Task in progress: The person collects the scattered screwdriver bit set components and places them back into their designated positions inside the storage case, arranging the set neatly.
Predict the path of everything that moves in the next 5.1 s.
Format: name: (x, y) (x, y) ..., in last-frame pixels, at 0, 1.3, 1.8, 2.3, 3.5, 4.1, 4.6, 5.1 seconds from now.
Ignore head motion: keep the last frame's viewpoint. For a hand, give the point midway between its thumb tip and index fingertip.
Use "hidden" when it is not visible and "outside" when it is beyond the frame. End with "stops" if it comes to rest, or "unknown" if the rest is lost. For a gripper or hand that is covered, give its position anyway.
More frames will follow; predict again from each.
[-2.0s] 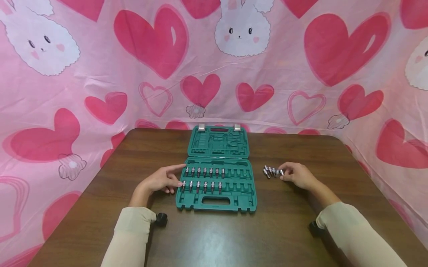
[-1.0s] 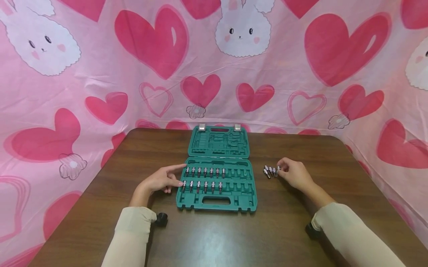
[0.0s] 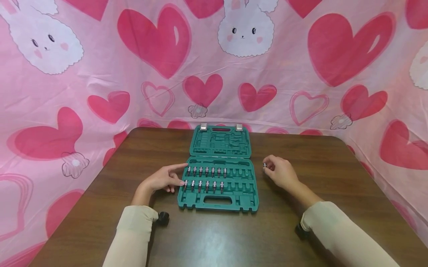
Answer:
silver screwdriver bit socket: (265, 165) (244, 166) (237, 165) (234, 165) (231, 171) stops
right hand: (265, 167) (243, 167) (237, 167) (233, 166) stops

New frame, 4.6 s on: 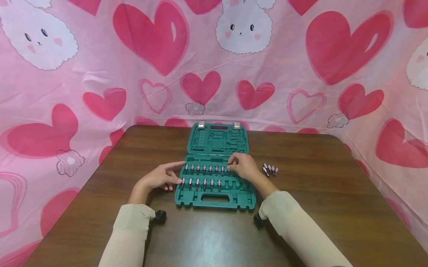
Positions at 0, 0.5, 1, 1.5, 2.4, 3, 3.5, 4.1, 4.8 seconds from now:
right hand: (228, 167) (229, 167) (234, 164) (242, 163) (267, 165) (277, 167) (277, 172) (278, 172) (280, 169)

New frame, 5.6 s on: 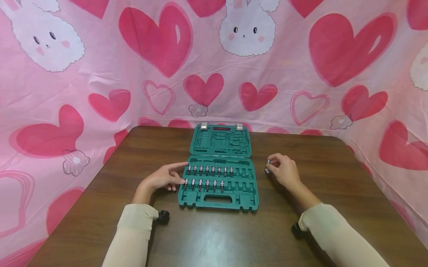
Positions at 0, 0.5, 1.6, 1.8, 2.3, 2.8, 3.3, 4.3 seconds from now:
silver screwdriver bit socket: (269, 162) (257, 164) (236, 172) (232, 174) (229, 179) (229, 184) stops
right hand: (269, 164) (257, 165) (235, 174) (231, 176) (228, 181) (228, 185) (228, 181) (240, 171)

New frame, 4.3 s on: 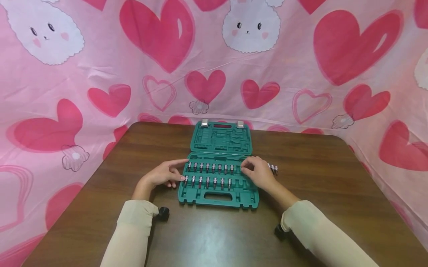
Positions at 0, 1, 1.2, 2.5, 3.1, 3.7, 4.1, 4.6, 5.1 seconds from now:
silver screwdriver bit socket: (276, 169) (276, 169) (276, 169) (276, 169) (277, 170) (276, 172) (273, 168) (267, 165) (257, 162)
right hand: (241, 169) (265, 167) (267, 169) (277, 173) (278, 173) (277, 173) (273, 169) (265, 167) (257, 163)

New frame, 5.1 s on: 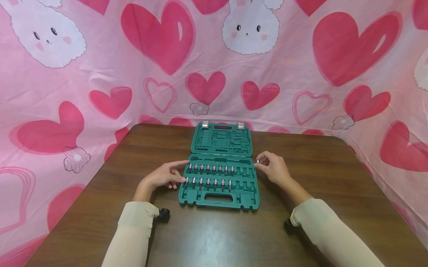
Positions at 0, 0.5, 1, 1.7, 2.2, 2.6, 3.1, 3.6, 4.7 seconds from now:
silver screwdriver bit socket: (257, 162) (249, 164) (239, 169) stops
right hand: (257, 164) (248, 166) (240, 168) (238, 169) (237, 169) (238, 167) (246, 164) (260, 163) (274, 167)

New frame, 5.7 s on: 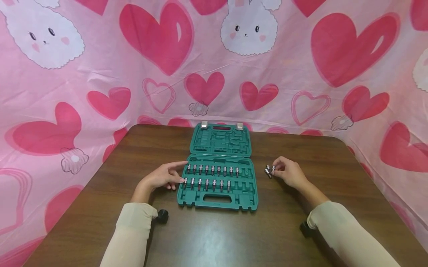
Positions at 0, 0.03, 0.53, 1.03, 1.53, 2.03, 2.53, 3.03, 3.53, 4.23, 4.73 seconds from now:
silver screwdriver bit socket: (274, 168) (274, 168) (269, 164) (260, 165) (253, 168) (245, 173) (239, 176) (237, 181) (236, 184) stops
right hand: (274, 171) (275, 171) (270, 166) (261, 167) (254, 169) (245, 174) (239, 179) (237, 181) stops

